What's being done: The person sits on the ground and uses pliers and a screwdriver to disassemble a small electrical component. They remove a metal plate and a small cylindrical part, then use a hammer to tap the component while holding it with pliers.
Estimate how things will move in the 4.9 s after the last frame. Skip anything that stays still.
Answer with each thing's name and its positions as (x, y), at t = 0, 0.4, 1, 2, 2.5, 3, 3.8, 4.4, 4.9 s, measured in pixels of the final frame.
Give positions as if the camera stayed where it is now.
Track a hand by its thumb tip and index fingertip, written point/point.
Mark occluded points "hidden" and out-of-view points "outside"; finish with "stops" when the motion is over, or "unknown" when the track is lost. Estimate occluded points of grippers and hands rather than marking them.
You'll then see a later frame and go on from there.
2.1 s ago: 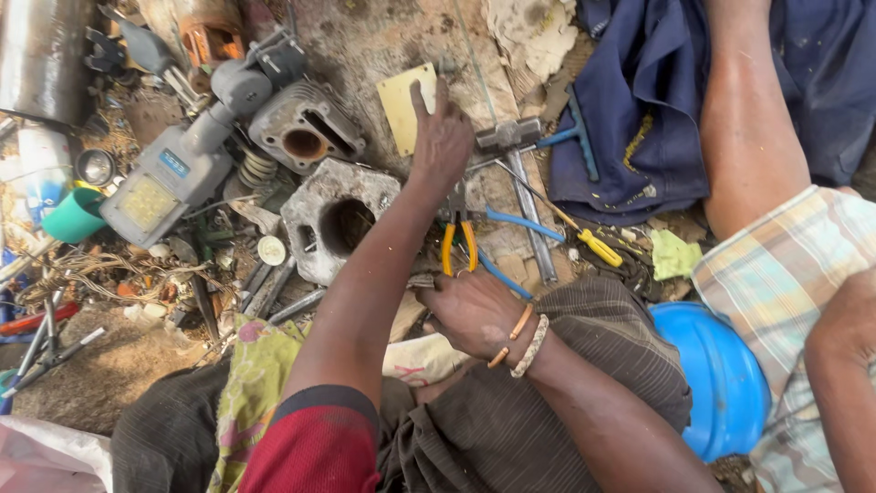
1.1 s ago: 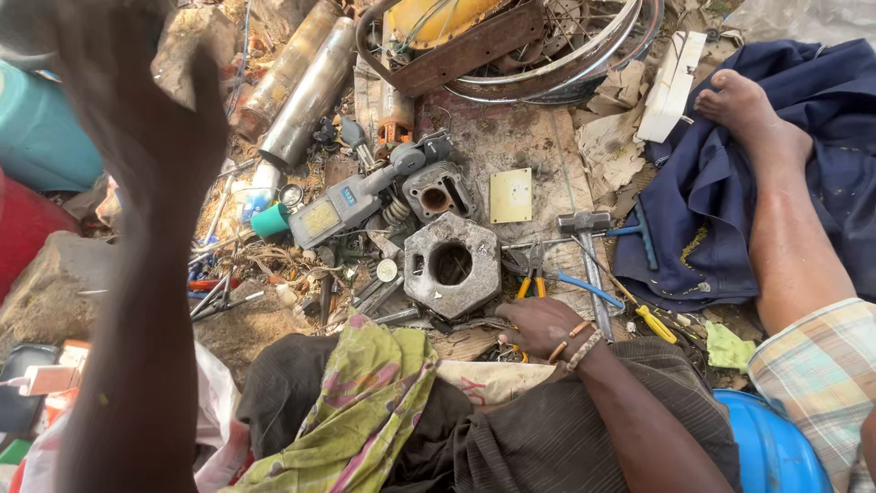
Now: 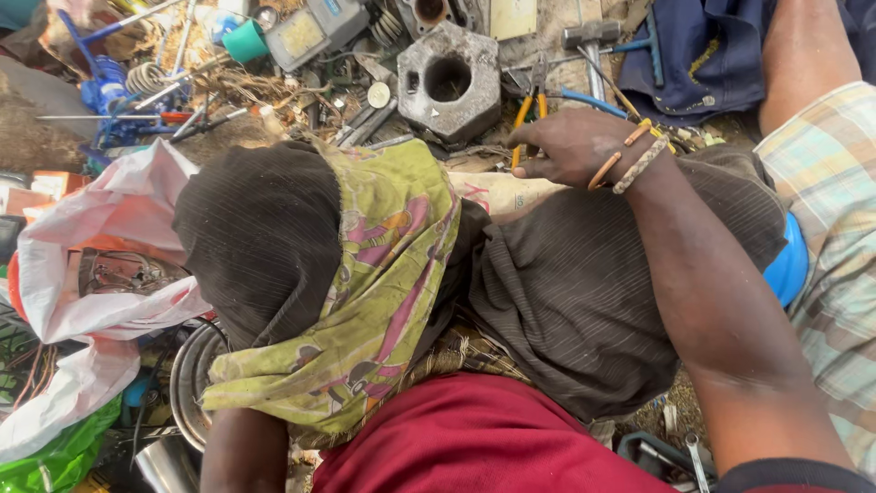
cream square plate component: (513, 15) (513, 15) (513, 15) (513, 15) (513, 15) (513, 15) (514, 11) (428, 51) (436, 112)
small round whitish disc: (379, 95) (379, 95) (379, 95) (379, 95) (415, 119) hidden hidden hidden hidden
left hand: (285, 297)/(296, 293) (278, 289)/(289, 286) (184, 232)/(194, 227) (380, 40)/(370, 41) (381, 8)/outside outside outside outside (414, 39)/outside
right hand: (519, 174)/(518, 138) (507, 156)/(505, 123) (487, 127)/(485, 107) (489, 64)/(486, 49) (475, 70)/(473, 57) (470, 76)/(466, 58) (483, 67)/(483, 57) (483, 21)/(493, 16) (519, 27)/(532, 22)

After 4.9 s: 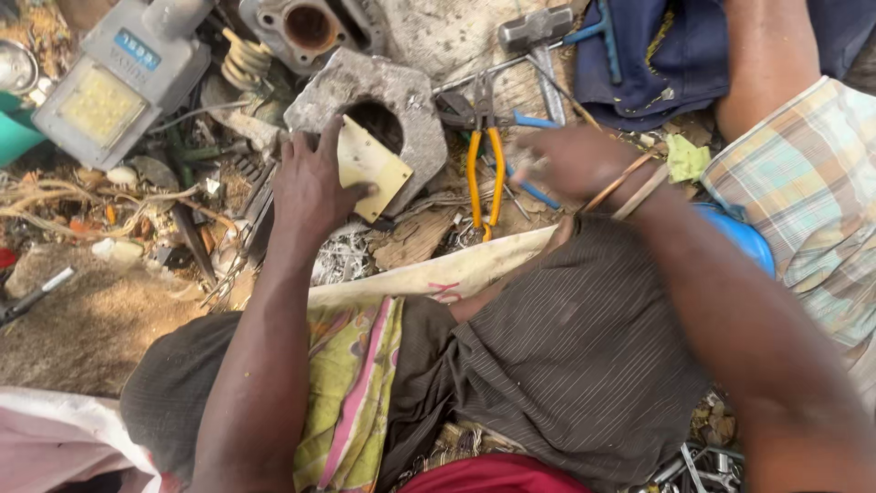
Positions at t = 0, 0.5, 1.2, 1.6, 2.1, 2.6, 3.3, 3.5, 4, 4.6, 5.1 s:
cream square plate component: (370, 168) (390, 170) (416, 161) (425, 157) (428, 158) (431, 158) (438, 154) stops
yellow-handled screwdriver: (575, 105) (600, 117) (633, 82) (533, 157) (526, 175) (533, 162) (533, 133) (531, 137) (517, 124) (534, 167) (530, 167)
left hand: (374, 191)/(332, 116) (365, 171)/(328, 137) (378, 175)/(344, 127) (381, 163)/(340, 138) (385, 158)/(343, 134) (384, 155)/(341, 136) (380, 159)/(337, 129) (375, 150)/(334, 127) (379, 150)/(338, 125) (369, 180)/(329, 135) (375, 175)/(335, 132)
right hand: (525, 178)/(531, 151) (592, 129)/(602, 109) (604, 116)/(625, 76) (500, 210)/(509, 184) (485, 235)/(488, 207) (489, 223)/(487, 192) (499, 190)/(479, 150) (465, 191)/(467, 147) (474, 159)/(448, 129) (445, 208)/(464, 183) (460, 216)/(464, 183)

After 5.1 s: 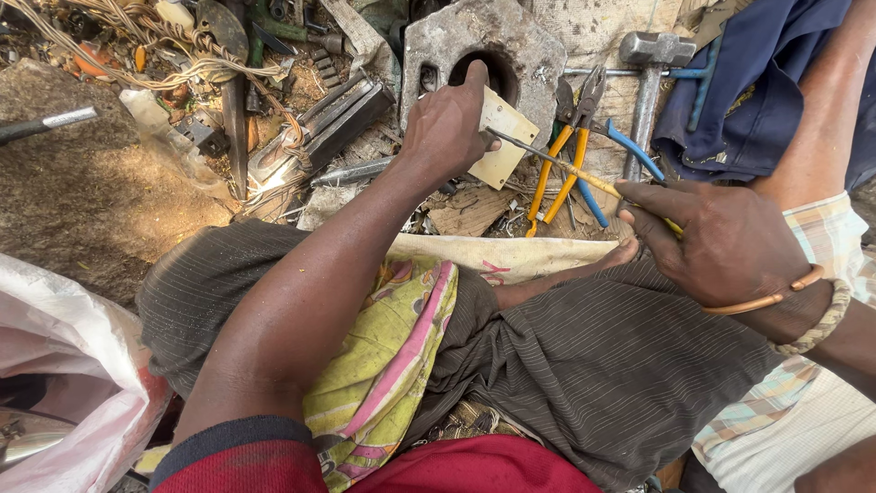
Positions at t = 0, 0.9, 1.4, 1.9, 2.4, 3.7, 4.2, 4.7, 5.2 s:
cream square plate component: (501, 140) (501, 138) (499, 142) (496, 144) (500, 144) (488, 157) (491, 159) (487, 159) (491, 153)
yellow-handled screwdriver: (602, 186) (604, 173) (607, 173) (606, 180) (599, 210) (566, 179) (572, 172) (588, 200) (558, 161)
left hand: (496, 147)/(478, 90) (487, 143)/(468, 94) (488, 147)/(466, 101) (493, 147)/(463, 102) (494, 146)/(466, 99) (484, 157)/(450, 116) (485, 158)/(452, 118) (454, 152)/(445, 120) (455, 144)/(450, 123)
right hand: (626, 219)/(627, 189) (627, 194)/(638, 179) (629, 188)/(647, 163) (643, 214)/(649, 181) (633, 252)/(640, 219) (584, 211)/(606, 168) (607, 198)/(619, 175) (608, 220)/(645, 163) (591, 161)/(602, 142)

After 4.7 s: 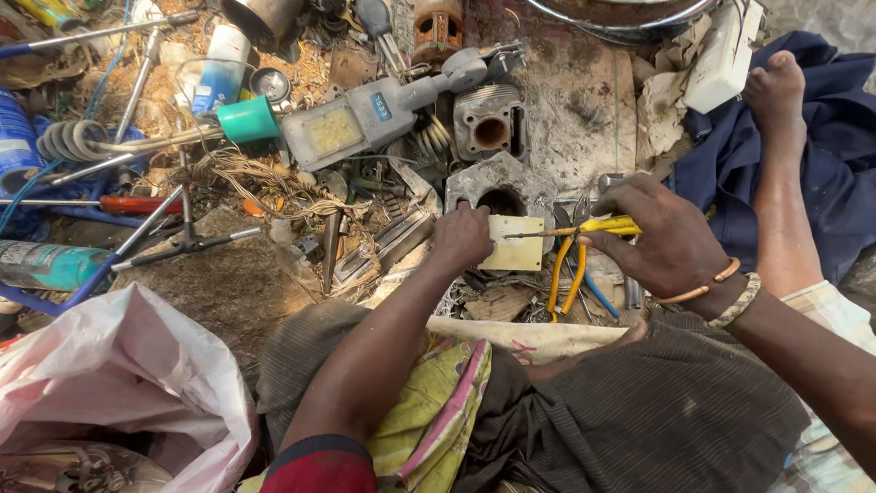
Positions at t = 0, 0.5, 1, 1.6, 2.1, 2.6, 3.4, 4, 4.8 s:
cream square plate component: (512, 242) (514, 236) (514, 239) (527, 228) (525, 230) (520, 244) (520, 244) (524, 219) (523, 218)
yellow-handled screwdriver: (572, 230) (551, 211) (540, 204) (578, 198) (596, 198) (670, 241) (636, 229) (566, 154) (547, 138)
left hand: (488, 240)/(479, 220) (488, 233)/(483, 220) (500, 230)/(502, 228) (501, 223)/(517, 215) (506, 217)/(513, 219) (500, 202)/(502, 199) (471, 226)/(475, 216) (497, 222)/(522, 194) (506, 228)/(513, 194)
right hand: (586, 239)/(600, 206) (570, 208)/(573, 198) (519, 217)/(534, 198) (546, 206)/(557, 192) (564, 206)/(567, 191) (645, 240)/(647, 235) (647, 209)/(658, 200) (571, 148)/(622, 121) (547, 135)/(583, 91)

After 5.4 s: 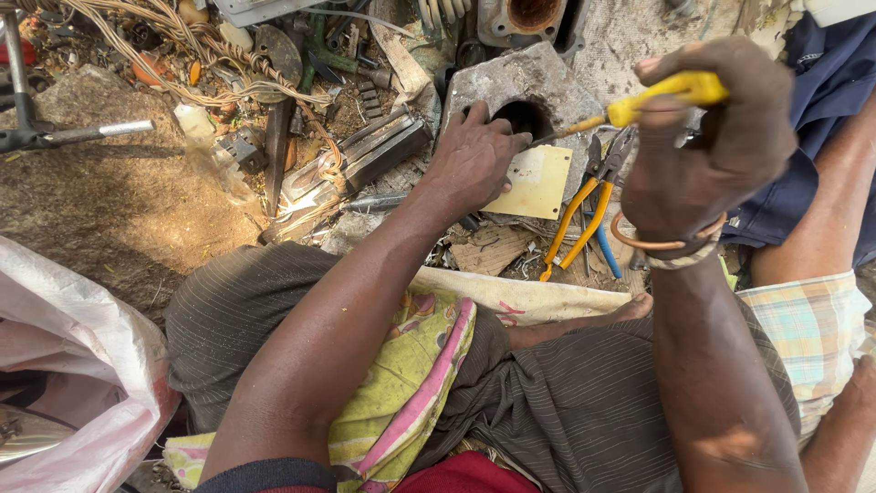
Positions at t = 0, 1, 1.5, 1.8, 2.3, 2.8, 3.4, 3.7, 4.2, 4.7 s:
cream square plate component: (531, 181) (530, 187) (516, 196) (520, 202) (540, 190) (535, 181) stops
yellow-handled screwdriver: (605, 118) (575, 135) (609, 160) (614, 173) (668, 125) (658, 112) (653, 109) (646, 112) (571, 117) (612, 127)
left hand: (505, 188)/(523, 137) (506, 175)/(514, 155) (498, 164)/(514, 159) (506, 171)/(510, 166) (537, 159)/(539, 153) (523, 140)/(550, 136) (526, 140)/(548, 136) (531, 144)/(548, 140) stops
right hand: (638, 86)/(702, 53) (713, 36)/(648, 110) (722, 117)/(671, 106) (636, 162)/(668, 121) (649, 128)/(765, 47) (669, 105)/(817, 45) (675, 105)/(782, 54) (672, 94)/(763, 54) (755, 38)/(664, 90) (783, 69)/(683, 99)

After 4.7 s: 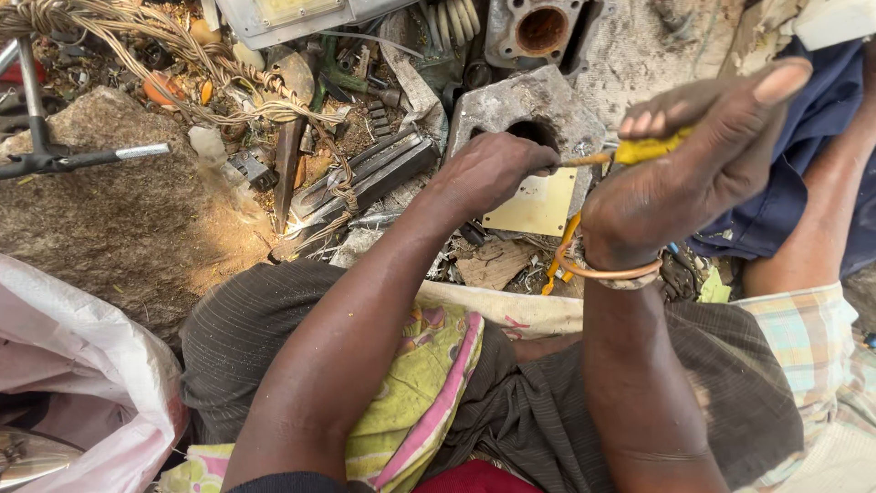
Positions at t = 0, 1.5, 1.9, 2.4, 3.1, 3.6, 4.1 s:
yellow-handled screwdriver: (613, 156) (619, 178) (628, 154) (650, 170) (635, 170) (630, 184) (628, 151)
left hand: (532, 166)/(553, 162) (535, 171)/(557, 168) (539, 167)/(555, 163) (556, 174)/(566, 170) (547, 170)/(564, 168) (544, 173)/(561, 172) (548, 162)/(558, 160)
right hand: (762, 114)/(676, 133) (800, 144)/(707, 143) (822, 94)/(723, 116) (832, 96)/(752, 150) (798, 113)/(711, 151) (784, 127)/(702, 147) (792, 118)/(706, 130)

